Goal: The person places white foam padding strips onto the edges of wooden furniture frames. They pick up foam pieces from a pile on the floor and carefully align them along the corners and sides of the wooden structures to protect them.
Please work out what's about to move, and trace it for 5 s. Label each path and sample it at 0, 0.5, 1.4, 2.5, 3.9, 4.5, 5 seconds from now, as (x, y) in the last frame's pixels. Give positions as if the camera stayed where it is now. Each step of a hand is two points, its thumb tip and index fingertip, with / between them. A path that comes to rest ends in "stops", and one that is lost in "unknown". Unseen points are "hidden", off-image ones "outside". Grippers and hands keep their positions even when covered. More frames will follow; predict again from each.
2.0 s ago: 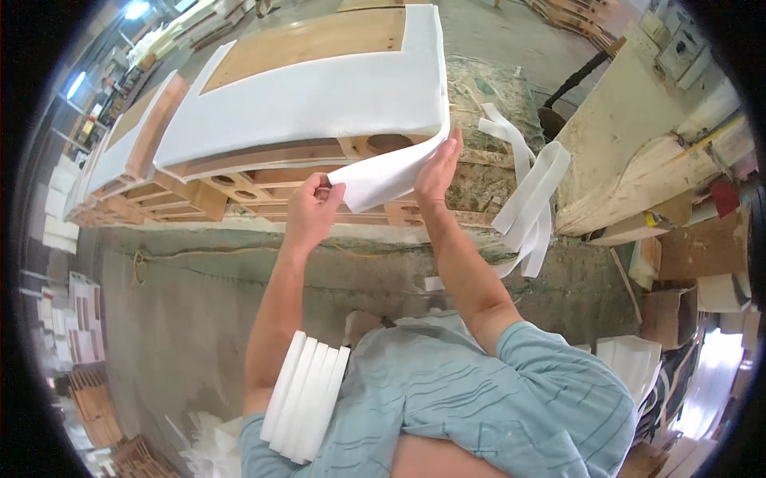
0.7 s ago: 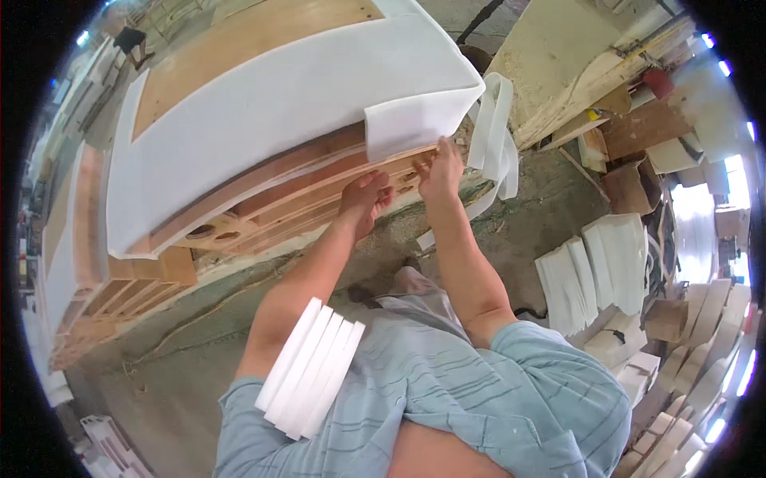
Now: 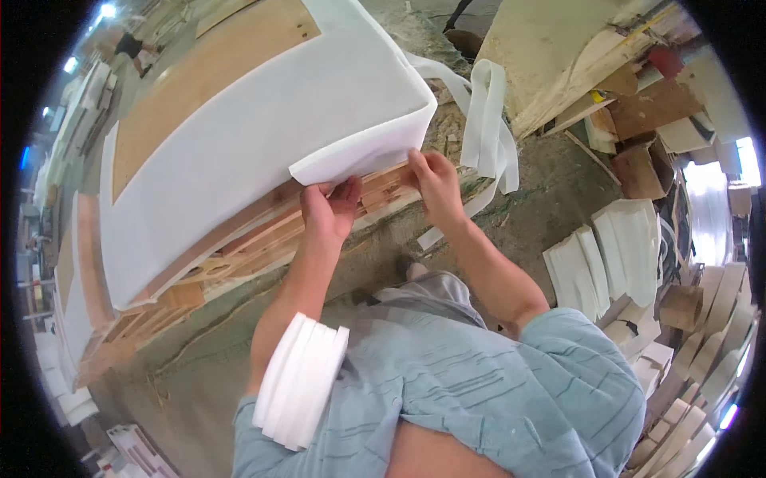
white foam strip: (401, 131) (411, 124) (353, 147) stops
white foam strip: hidden hidden (262, 466) (115, 341) (105, 266) (101, 278) (98, 296)
bundle of white foam strips: (300, 380) (334, 375) (318, 434) (182, 461) (108, 387) (119, 411) (140, 432)
left hand: (325, 178)/(334, 171) (331, 180)/(335, 175) (181, 354)/(184, 342) (153, 397)/(150, 387) (108, 332)/(98, 317) (113, 340)/(105, 326) (112, 348)/(110, 343)
right hand: (403, 149)/(399, 156) (314, 165)/(328, 176) (249, 469)/(263, 459) (83, 265)/(83, 252) (95, 179)/(103, 180) (80, 202)/(87, 207) (79, 246)/(87, 246)

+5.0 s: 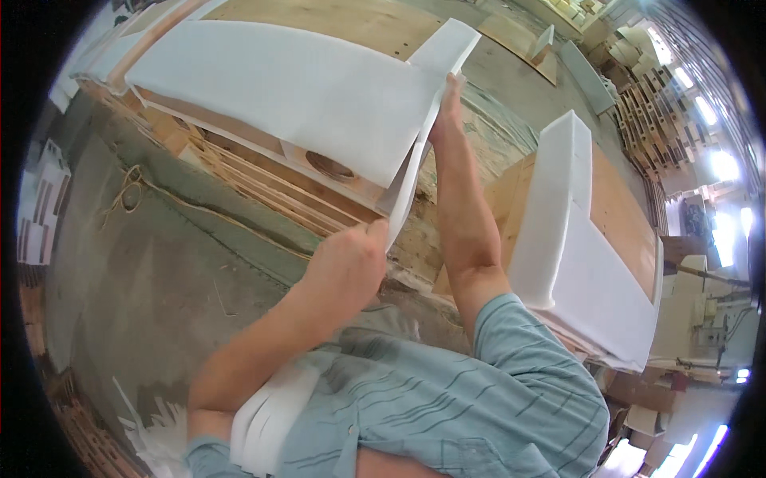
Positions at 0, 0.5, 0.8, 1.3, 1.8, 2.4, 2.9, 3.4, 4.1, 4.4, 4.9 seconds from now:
white foam strip: (418, 155) (398, 179) (374, 200) (353, 176) (356, 162) (358, 177) (368, 173) (375, 158) (338, 164) stops
white foam strip: hidden hidden hidden hidden hidden hidden hidden hidden (86, 311) (93, 285) (99, 156)
bundle of white foam strips: (270, 421) (249, 424) (218, 427) (176, 356) (137, 273) (140, 249) (137, 246) (132, 288) (131, 334) (82, 295) (62, 248)
left hand: (375, 249)/(376, 236) (346, 246)/(346, 226) (283, 266)/(280, 251) (270, 163)/(274, 158) (284, 144)/(285, 144) (297, 164)/(295, 157) (289, 183)/(289, 174) (308, 145)/(324, 149) (129, 182)/(141, 184) (93, 138)/(106, 129) (88, 177)/(96, 171)
right hand: (450, 73)/(422, 74) (422, 126)/(396, 124) (416, 165)/(407, 157) (387, 166)/(442, 167) (351, 146)/(430, 170) (306, 171)/(324, 179) (317, 188)/(326, 185) (339, 177)/(348, 179) (86, 297)/(99, 301) (94, 269)/(98, 276) (112, 119)/(117, 117)

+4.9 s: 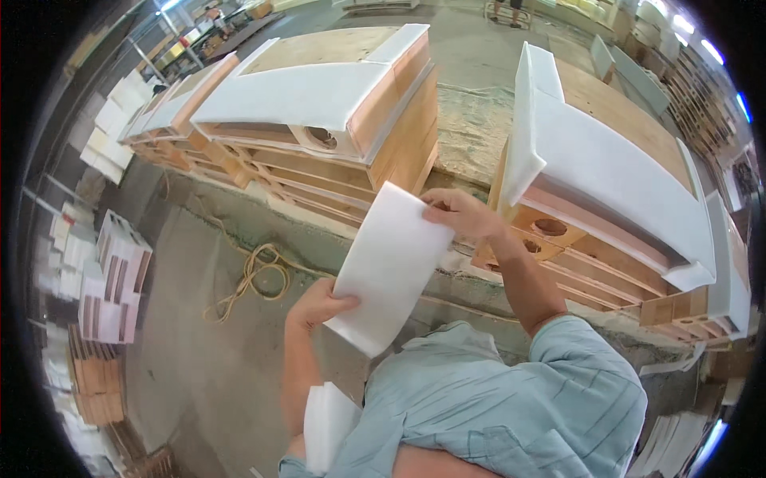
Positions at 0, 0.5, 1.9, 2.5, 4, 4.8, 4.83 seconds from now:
white foam strip: (389, 269) (386, 156) (402, 94) (386, 110) (361, 117) (345, 128) (344, 128)
bundle of white foam strips: (329, 425) (267, 364) (330, 189) (272, 271) (199, 250) stops
left hand: (356, 302)/(357, 287) (320, 242)/(319, 228) (379, 142)/(374, 115) (351, 173)/(352, 152) (301, 188)/(310, 178) (294, 170)/(301, 167) (293, 164)/(300, 162)
right hand: (428, 210)/(422, 205) (469, 79)/(467, 76) (431, 32)/(423, 41) (415, 53)/(412, 62) (405, 77)/(396, 98) (399, 117)/(397, 118) (396, 120)/(398, 119)

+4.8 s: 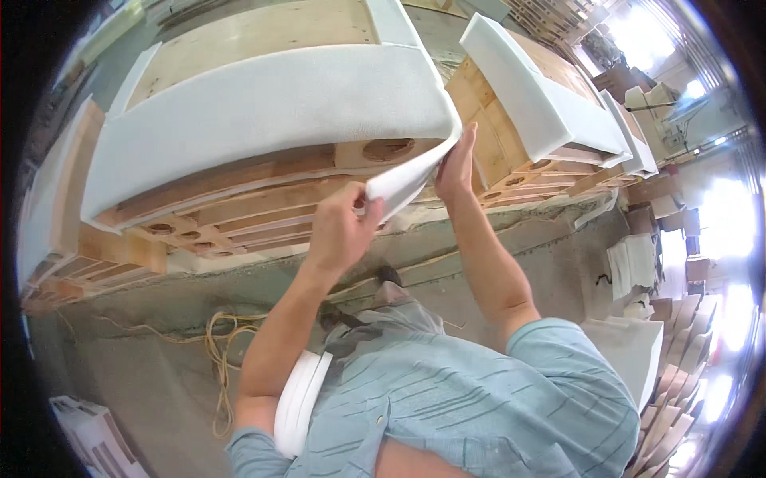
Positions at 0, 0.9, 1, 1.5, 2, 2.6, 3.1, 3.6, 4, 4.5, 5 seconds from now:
white foam strip: (450, 140) (447, 137) (408, 144) (431, 143) (416, 148) (398, 139) stops
white foam strip: hidden hidden hidden hidden hidden (340, 459) (168, 422) (55, 296) (83, 179) (90, 165) (90, 163)
bundle of white foam strips: (302, 402) (304, 388) (314, 389) (318, 384) (368, 379) (375, 417) outside (157, 462) (69, 376) (52, 346) (43, 326)
left hand: (383, 202)/(375, 195) (351, 159)/(339, 158) (351, 176)/(333, 170) (351, 184)/(346, 188) (342, 180)/(350, 184) (220, 338)/(227, 343) (125, 400)/(111, 377) (95, 366)/(91, 359) (71, 277)/(61, 254) (73, 262)/(66, 233) (66, 252)/(61, 229)
right hand: (474, 122)/(442, 113) (366, 127)/(406, 97) (375, 162)/(404, 130) (363, 180)/(365, 175) (431, 147)/(423, 158) (328, 463)/(337, 448) (136, 373)/(141, 365) unknown

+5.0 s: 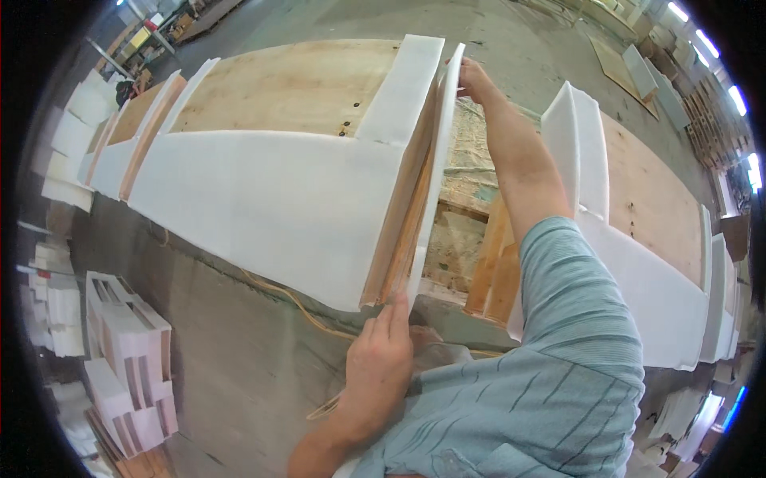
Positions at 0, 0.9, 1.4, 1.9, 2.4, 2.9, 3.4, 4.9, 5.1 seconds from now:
white foam strip: (436, 173) (404, 227) (383, 285) (367, 315) (361, 327) (354, 346) (336, 376) (266, 362) (247, 347)
bundle of white foam strips: (346, 470) (332, 475) (316, 477) outside outside outside outside (201, 393) (203, 386)
left hand: (401, 335)/(397, 292) (380, 334)/(372, 306) (362, 331)/(357, 308) (355, 356)/(348, 333) (341, 371)/(335, 352) (341, 376)/(336, 357) (322, 388)/(318, 375) (274, 259)/(282, 251) (287, 273)/(290, 270)
right hand: (448, 65)/(442, 63) (441, 63)/(413, 77) (428, 100)/(409, 115) (426, 121)/(397, 131) (418, 135)/(388, 145) (411, 163)/(390, 187) (407, 196)/(390, 211) (300, 246)/(374, 271) (308, 281)/(366, 290)

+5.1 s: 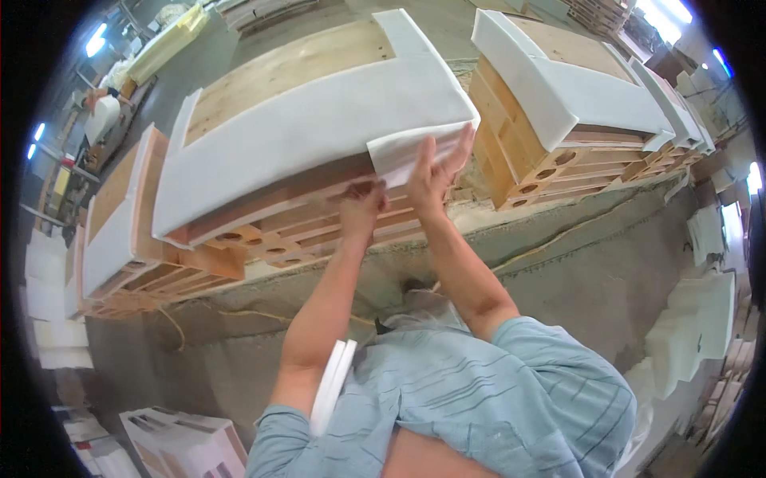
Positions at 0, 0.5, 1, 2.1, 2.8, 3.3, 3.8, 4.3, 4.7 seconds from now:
white foam strip: (445, 141) (453, 140) (457, 138) (415, 153) stops
white foam strip: hidden hidden hidden (172, 373) (133, 228) (171, 187) (172, 185) (168, 193) (161, 194)
bundle of white foam strips: (333, 386) (345, 372) (352, 360) (212, 450) (145, 368) (146, 355) (136, 340) stops
left hand: (381, 183)/(379, 186) (384, 178)/(388, 177) (389, 182)/(400, 195) (163, 372)/(160, 354) (148, 300)/(147, 292) (159, 268)/(153, 249) (161, 261)/(154, 241) (158, 261)/(150, 242) (159, 265)/(152, 247)
right hand: (425, 140)/(466, 128) (396, 179)/(403, 178) (446, 174)/(442, 178) (144, 337)/(152, 332) (129, 121)/(131, 121) (181, 112)/(181, 116) (181, 118)/(179, 119) (180, 124)/(181, 127) (162, 117)/(168, 133)

